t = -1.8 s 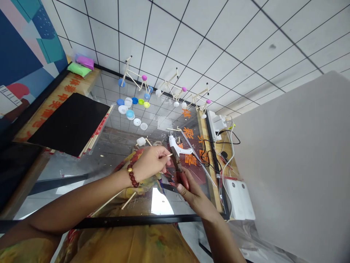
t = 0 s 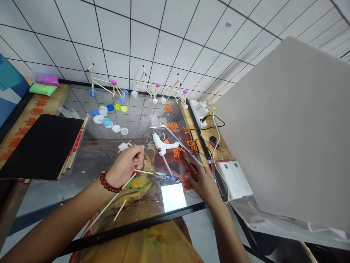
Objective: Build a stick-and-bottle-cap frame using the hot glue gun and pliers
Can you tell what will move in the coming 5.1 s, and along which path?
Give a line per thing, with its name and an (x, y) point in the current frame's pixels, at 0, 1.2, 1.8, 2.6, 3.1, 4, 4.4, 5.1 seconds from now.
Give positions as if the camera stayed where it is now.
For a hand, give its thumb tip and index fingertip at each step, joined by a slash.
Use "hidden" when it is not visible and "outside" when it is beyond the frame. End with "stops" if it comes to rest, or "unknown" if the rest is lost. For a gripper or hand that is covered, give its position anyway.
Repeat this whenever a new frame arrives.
blue utility knife: (169, 177) (157, 146) (151, 149) (160, 147) (159, 154) (155, 152) stops
short wooden stick: hidden (146, 144) (143, 144) (149, 148) stops
left hand: (145, 147)/(138, 158) (147, 145)/(147, 144) (142, 146)/(144, 146) (148, 150)/(152, 152) (149, 152)/(149, 161) (150, 148)/(151, 153) (149, 149)/(148, 149) (150, 150)/(147, 152)
right hand: (188, 174)/(192, 164) (157, 149)/(153, 143) (149, 152)/(148, 153) (158, 150)/(156, 153) (154, 157)/(153, 160) (155, 152)/(153, 159) (154, 156)/(153, 156) (153, 155)/(152, 161)

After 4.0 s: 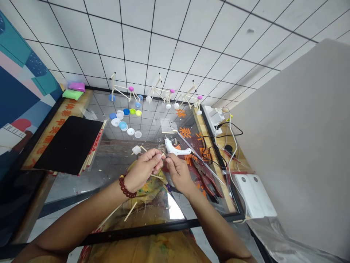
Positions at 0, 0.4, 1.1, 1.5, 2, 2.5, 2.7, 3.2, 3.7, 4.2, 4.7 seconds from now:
blue utility knife: (168, 158) (171, 159) (169, 161) (183, 161) (173, 179) hidden hidden hidden hidden (170, 191) hidden
short wooden stick: (163, 154) (162, 155) (162, 156) (155, 154) (151, 153) (144, 171) (144, 173) (158, 159) (172, 165) (175, 163) (141, 163)
left hand: (165, 153)/(165, 158) (162, 155)/(161, 154) (164, 155)/(161, 157) (159, 151)/(161, 147) (155, 147)/(154, 144) (142, 165)/(141, 159) (143, 172)/(142, 166) (122, 154)/(124, 148) (126, 160)/(134, 149) (127, 161)/(133, 146) (130, 161)/(134, 148)
right hand: (169, 158)/(166, 164) (167, 162)/(166, 161) (166, 161)/(165, 167) (176, 162)/(175, 157) (172, 179)/(171, 174) (162, 183)/(161, 177) (149, 176)/(147, 172) (162, 164)/(158, 159) (169, 161)/(167, 157) (174, 161)/(172, 159) (148, 166)/(144, 165)

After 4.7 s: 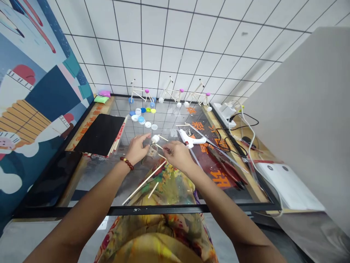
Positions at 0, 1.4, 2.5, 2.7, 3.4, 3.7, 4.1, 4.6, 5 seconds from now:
left hand: (149, 147)/(153, 135) (153, 144)/(155, 141) (156, 144)/(155, 137) (156, 144)/(155, 139) (152, 140)/(149, 137) (145, 139)/(148, 132) (148, 142)/(152, 132) stops
right hand: (166, 150)/(162, 151) (162, 148)/(159, 148) (167, 141)/(165, 142) (166, 141)/(165, 142) (160, 152)/(160, 153) (164, 148)/(163, 149) (159, 147)/(155, 147) (160, 148)/(157, 148) (164, 146)/(161, 146)

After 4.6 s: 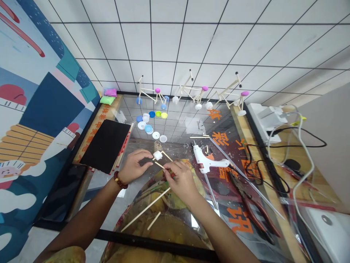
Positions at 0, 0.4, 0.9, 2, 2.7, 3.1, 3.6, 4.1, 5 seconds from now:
short wooden stick: (159, 164) (163, 172) (162, 174) (162, 174) (162, 174) (159, 175) (157, 165) (158, 164) (160, 165)
left hand: (152, 162)/(153, 158) (153, 163)/(157, 161) (158, 156)/(155, 155) (157, 157)/(155, 154) (156, 159)/(155, 154) (155, 159)/(153, 152) (151, 165)/(156, 154) stops
right hand: (166, 170)/(163, 170) (171, 169)/(168, 167) (180, 144)/(179, 144) (181, 142)/(177, 143) (188, 142)/(184, 145) (162, 179)/(164, 179) (164, 167)/(162, 168) (164, 166)/(162, 167) (167, 168)/(165, 170)

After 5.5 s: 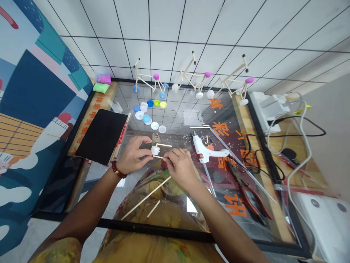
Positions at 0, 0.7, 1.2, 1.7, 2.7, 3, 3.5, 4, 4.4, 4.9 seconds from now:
short wooden stick: (154, 209) (154, 209) (154, 209) (153, 210) (171, 157) (171, 157) (172, 158) (171, 156) (173, 151) (175, 150)
left hand: (152, 156)/(151, 156) (153, 156)/(154, 156) (152, 156)/(155, 158) (152, 157)/(156, 160) (152, 155)/(156, 158) (151, 154)/(157, 157) (150, 154)/(156, 157) (156, 158)/(163, 143) (151, 151)/(163, 149) (153, 153)/(161, 150)
right hand: (167, 158)/(165, 160) (166, 160)/(165, 162) (165, 161)/(164, 163) (162, 205)/(157, 203) (175, 158)/(175, 156) (173, 163)/(172, 159) (176, 161)/(170, 155) (168, 165)/(173, 149) (166, 162)/(164, 162) (172, 161)/(167, 161)

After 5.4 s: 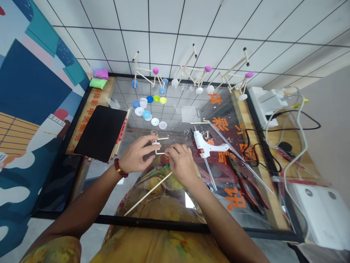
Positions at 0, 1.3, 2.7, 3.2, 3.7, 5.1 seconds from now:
left hand: (153, 154)/(161, 148) (154, 154)/(160, 149) (154, 152)/(159, 149) (155, 152)/(161, 150) (154, 152)/(162, 149) (158, 144)/(153, 142)
right hand: (169, 154)/(165, 154) (168, 154)/(166, 155) (172, 158)/(175, 147) (173, 154)/(173, 143) (173, 153)/(171, 140) (214, 151)/(210, 144)

